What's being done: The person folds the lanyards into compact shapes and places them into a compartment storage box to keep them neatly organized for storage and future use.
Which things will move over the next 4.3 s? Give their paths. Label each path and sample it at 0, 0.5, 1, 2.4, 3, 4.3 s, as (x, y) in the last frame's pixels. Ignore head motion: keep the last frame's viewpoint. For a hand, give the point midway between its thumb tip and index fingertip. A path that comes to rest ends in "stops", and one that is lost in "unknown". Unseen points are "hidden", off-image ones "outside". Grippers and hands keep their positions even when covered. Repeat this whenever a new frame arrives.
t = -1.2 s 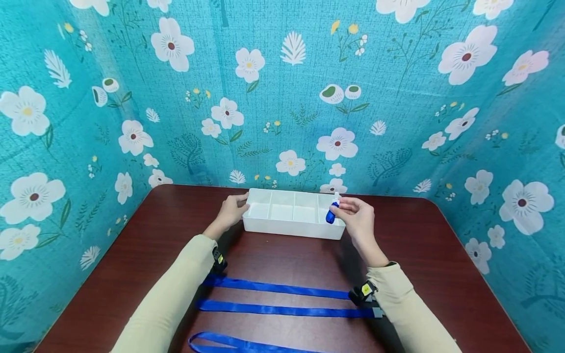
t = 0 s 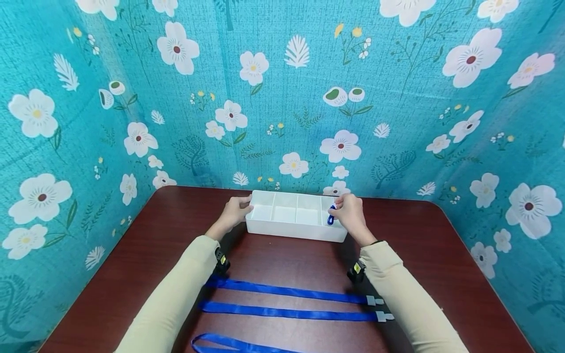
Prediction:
left hand: (257, 201) (257, 202) (257, 201) (256, 201) (257, 201) (245, 245)
right hand: (337, 208) (335, 213) (333, 216) (332, 212) (337, 210) (358, 269)

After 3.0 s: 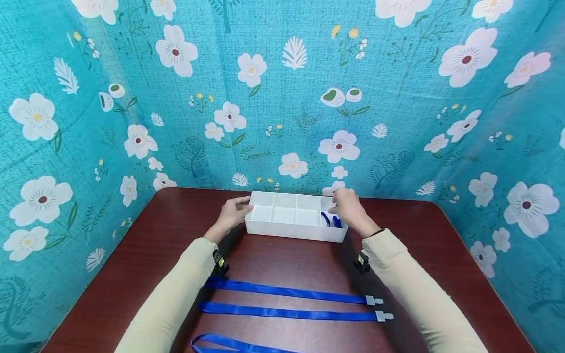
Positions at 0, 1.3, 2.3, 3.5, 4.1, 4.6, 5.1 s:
left hand: (256, 202) (244, 245) (217, 286) (211, 282) stops
right hand: (336, 210) (357, 269) (369, 298) (373, 301) stops

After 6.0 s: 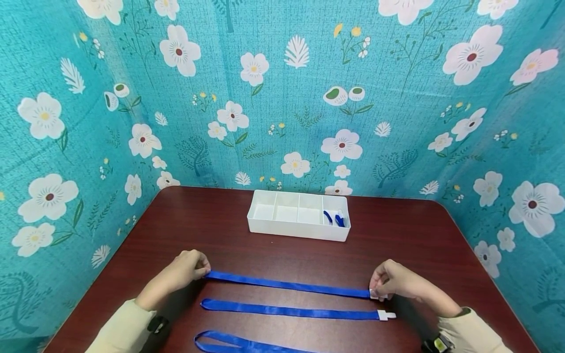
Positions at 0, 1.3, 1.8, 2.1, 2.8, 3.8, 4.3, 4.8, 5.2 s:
blue lanyard with white clip: (291, 285) (290, 283) (290, 283) (290, 284) (289, 283) (287, 282) (285, 281) (284, 277) (288, 269)
left hand: (213, 272) (225, 256) (236, 249) (242, 246) (259, 242) (282, 238) (288, 238) (292, 238) (296, 236)
right hand: (376, 294) (365, 280) (358, 271) (352, 267) (338, 259) (317, 247) (307, 244) (302, 242) (300, 238)

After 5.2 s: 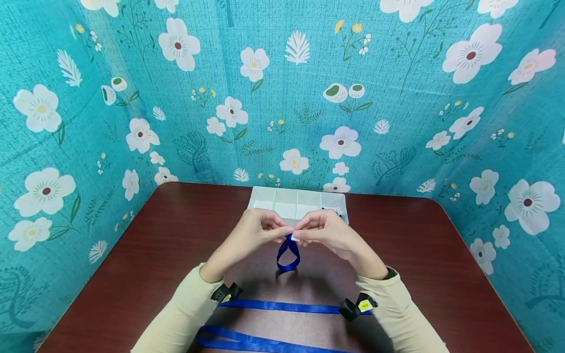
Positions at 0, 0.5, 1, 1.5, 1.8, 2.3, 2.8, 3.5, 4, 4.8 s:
blue lanyard with white clip: (287, 265) (291, 255) (292, 256) (295, 257) (295, 250) (297, 240) (296, 235) (305, 228) (305, 227) (308, 231)
left hand: (295, 232) (297, 233) (301, 231) (305, 232) (305, 234) (302, 253) (301, 256) (286, 247) (272, 237) (268, 234)
right hand: (299, 234) (301, 232) (300, 229) (306, 229) (310, 227) (313, 223) (317, 218) (339, 216) (353, 221) (357, 228)

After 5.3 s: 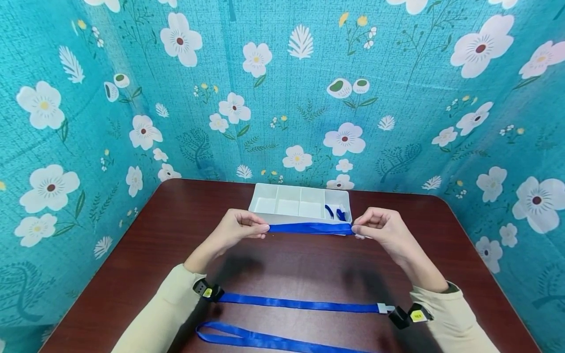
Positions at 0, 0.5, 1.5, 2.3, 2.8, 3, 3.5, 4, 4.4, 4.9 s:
blue lanyard with white clip: (311, 228) (311, 227) (307, 231) (307, 233) (306, 233) (305, 232) (305, 231) (306, 227) (306, 223) (305, 218)
left hand: (272, 227) (272, 225) (277, 226) (289, 225) (296, 226) (300, 225) (308, 224) stops
right hand: (358, 228) (359, 227) (349, 225) (333, 227) (326, 226) (322, 225) (314, 224) stops

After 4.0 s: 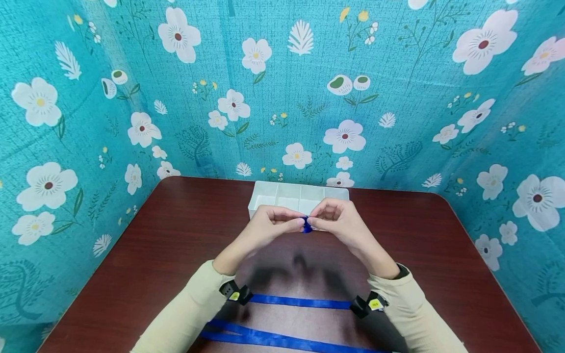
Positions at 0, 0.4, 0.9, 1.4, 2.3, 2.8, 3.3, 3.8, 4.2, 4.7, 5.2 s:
blue lanyard with white clip: (306, 226) (305, 222) (305, 216) (303, 215) (299, 215) stops
left hand: (309, 220) (307, 221) (308, 222) (309, 225) (294, 201) (299, 210) (293, 211) (291, 213) stops
right hand: (314, 220) (312, 219) (311, 221) (313, 220) (316, 219) (316, 222) (319, 221) stops

